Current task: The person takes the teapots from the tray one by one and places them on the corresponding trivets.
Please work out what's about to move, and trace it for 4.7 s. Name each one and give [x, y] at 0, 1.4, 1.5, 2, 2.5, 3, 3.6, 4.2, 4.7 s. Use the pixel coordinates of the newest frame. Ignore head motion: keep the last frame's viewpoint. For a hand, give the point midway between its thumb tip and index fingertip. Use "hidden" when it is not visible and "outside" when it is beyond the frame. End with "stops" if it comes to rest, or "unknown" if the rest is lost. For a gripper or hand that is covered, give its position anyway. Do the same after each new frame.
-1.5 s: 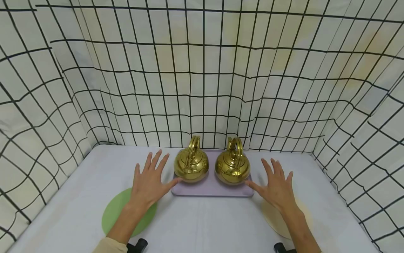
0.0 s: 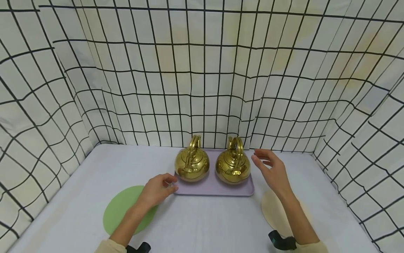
brass teapot: [233, 166] [233, 166] [233, 166] [233, 165] [233, 166] [237, 164] [244, 165] [255, 169] [265, 175]
right hand: [246, 153] [233, 149] [232, 150] [232, 150] [232, 150] [236, 149] [244, 150] [256, 154] [267, 161]

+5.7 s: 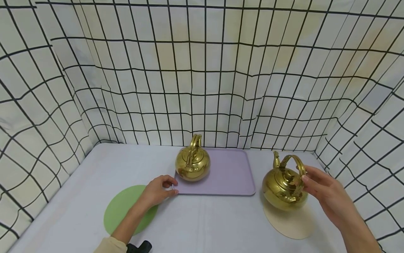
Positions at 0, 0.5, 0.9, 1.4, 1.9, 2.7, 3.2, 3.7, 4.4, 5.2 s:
brass teapot: [285, 187] [291, 195] [292, 202] stops
right hand: [291, 172] [299, 179] [301, 184] [304, 190] [307, 182] [294, 161] [279, 158] [261, 158] [242, 162] [231, 173]

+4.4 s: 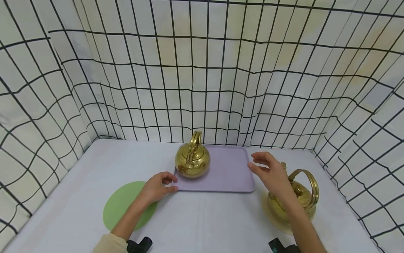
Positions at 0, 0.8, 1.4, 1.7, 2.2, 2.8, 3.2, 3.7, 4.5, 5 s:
right hand: [242, 159] [231, 170] [228, 176] [226, 179] [225, 183] stops

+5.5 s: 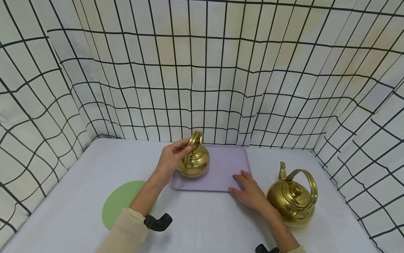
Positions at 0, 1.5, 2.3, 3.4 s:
brass teapot: [193, 160] [172, 163] [159, 171] hidden
left hand: [183, 144] [160, 146] [145, 155] unknown

